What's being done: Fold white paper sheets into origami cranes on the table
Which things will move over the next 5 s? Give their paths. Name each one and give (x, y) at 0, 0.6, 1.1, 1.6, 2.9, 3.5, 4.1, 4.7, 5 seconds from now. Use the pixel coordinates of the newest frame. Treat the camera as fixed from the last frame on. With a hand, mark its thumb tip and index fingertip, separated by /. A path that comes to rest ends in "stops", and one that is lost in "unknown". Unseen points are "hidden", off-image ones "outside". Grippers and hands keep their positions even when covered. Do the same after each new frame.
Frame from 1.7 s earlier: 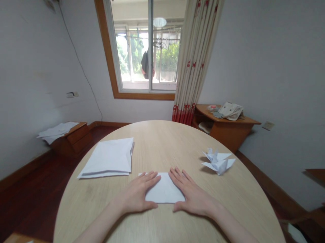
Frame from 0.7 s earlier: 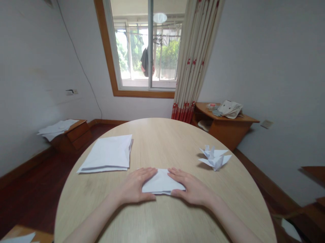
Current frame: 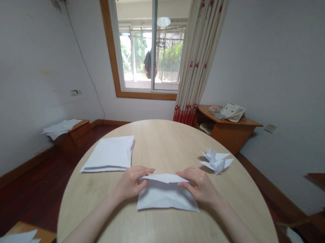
white square paper sheet: (167, 190) (166, 189) (164, 189) (163, 184) (167, 184) (166, 188) (166, 187) (167, 190) (168, 187)
left hand: (144, 179)/(156, 172) (143, 169)/(144, 156) (145, 172)/(155, 167) (151, 177)/(158, 176) (154, 190)/(159, 185) (155, 186)/(159, 187) (151, 183)/(155, 163) (153, 192)/(152, 159) (153, 185)/(153, 158)
right hand: (178, 182)/(175, 176) (190, 175)/(177, 165) (181, 177)/(170, 165) (170, 183)/(162, 174) (177, 178)/(172, 174) (171, 183)/(167, 172) (172, 181)/(173, 162) (174, 183)/(177, 156) (175, 178)/(180, 153)

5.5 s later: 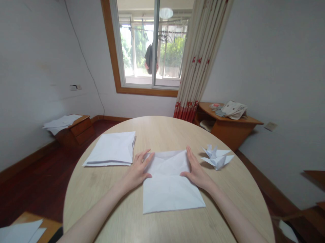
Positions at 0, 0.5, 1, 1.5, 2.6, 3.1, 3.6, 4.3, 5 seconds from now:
left hand: (151, 173)/(155, 153) (147, 166)/(152, 150) (152, 169)/(155, 161) (155, 177)/(159, 173) (157, 180)/(162, 178) (157, 186)/(164, 173) (162, 183)/(164, 169) (162, 183)/(165, 168) (162, 180)/(153, 164)
right hand: (181, 171)/(188, 147) (183, 165)/(191, 145) (190, 164)/(184, 154) (187, 167)/(181, 164) (176, 179)/(169, 179) (172, 187)/(164, 173) (168, 180)/(163, 168) (166, 178)/(165, 165) (166, 179)/(174, 162)

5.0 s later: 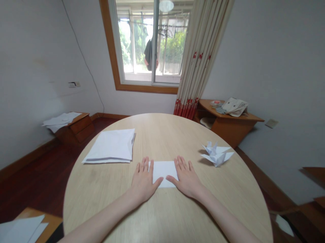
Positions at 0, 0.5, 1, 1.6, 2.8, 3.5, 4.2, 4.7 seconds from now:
left hand: (162, 177)/(152, 161) (162, 178)/(153, 160) (161, 192)/(162, 165) (157, 188)/(161, 164) (160, 190)/(163, 165) (157, 177)/(161, 163) (148, 164)/(155, 159) (145, 158)/(144, 149)
right hand: (165, 175)/(174, 159) (169, 173)/(176, 158) (170, 179)/(168, 162) (170, 192)/(168, 163) (172, 184)/(167, 165) (173, 186)/(168, 163) (180, 167)/(177, 156) (187, 161)/(183, 152)

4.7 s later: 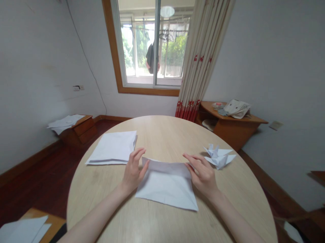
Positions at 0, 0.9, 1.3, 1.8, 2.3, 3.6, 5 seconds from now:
left hand: (147, 160)/(146, 151) (154, 168)/(158, 161) (159, 179)/(164, 174) (159, 180)/(165, 174) (155, 174)/(164, 171) (157, 174)/(156, 159) (153, 169)/(153, 148)
right hand: (188, 163)/(184, 154) (184, 167)/(174, 158) (176, 172)/(168, 166) (174, 177)/(166, 169) (173, 176)/(168, 175) (172, 174)/(170, 165) (177, 169)/(182, 148)

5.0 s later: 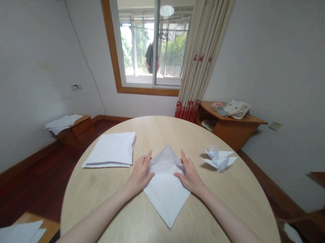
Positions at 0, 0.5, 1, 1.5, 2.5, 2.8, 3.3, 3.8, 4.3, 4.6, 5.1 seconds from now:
white square paper sheet: (167, 181) (167, 182) (167, 191) (167, 197) (165, 201) (165, 201) (167, 193) (167, 183) stops
left hand: (152, 172)/(152, 150) (151, 172)/(154, 152) (158, 177)/(160, 161) (151, 180)/(162, 171) (159, 182)/(160, 188) (159, 183)/(159, 189) (158, 182)/(163, 183) (160, 185)/(163, 173) unknown
right hand: (176, 171)/(182, 150) (178, 170)/(179, 151) (177, 176)/(171, 168) (187, 181)/(172, 176) (171, 186)/(166, 188) (169, 188)/(166, 191) (171, 185)/(167, 185) (172, 179)/(166, 173) (171, 180)/(165, 173) (171, 180)/(164, 173) (185, 173)/(176, 164)

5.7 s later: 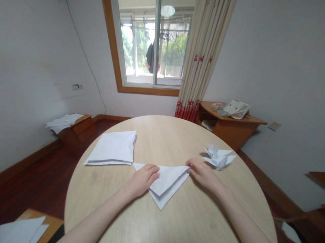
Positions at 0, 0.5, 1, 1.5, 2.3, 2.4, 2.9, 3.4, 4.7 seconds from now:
left hand: (159, 173)/(160, 170) (159, 174)/(160, 171) (161, 181)/(163, 170) (162, 184)/(164, 170) (162, 190)/(160, 167) (161, 194)/(161, 167) (158, 196)/(162, 166) (159, 182)/(161, 166) (150, 166)/(151, 150)
right hand: (189, 168)/(187, 168) (190, 167)/(187, 167) (180, 169)/(173, 164) (169, 178)/(165, 167) (171, 177)/(172, 161) (171, 177)/(171, 161) (171, 180)/(168, 163) (173, 201)/(166, 167) (184, 170)/(174, 157)

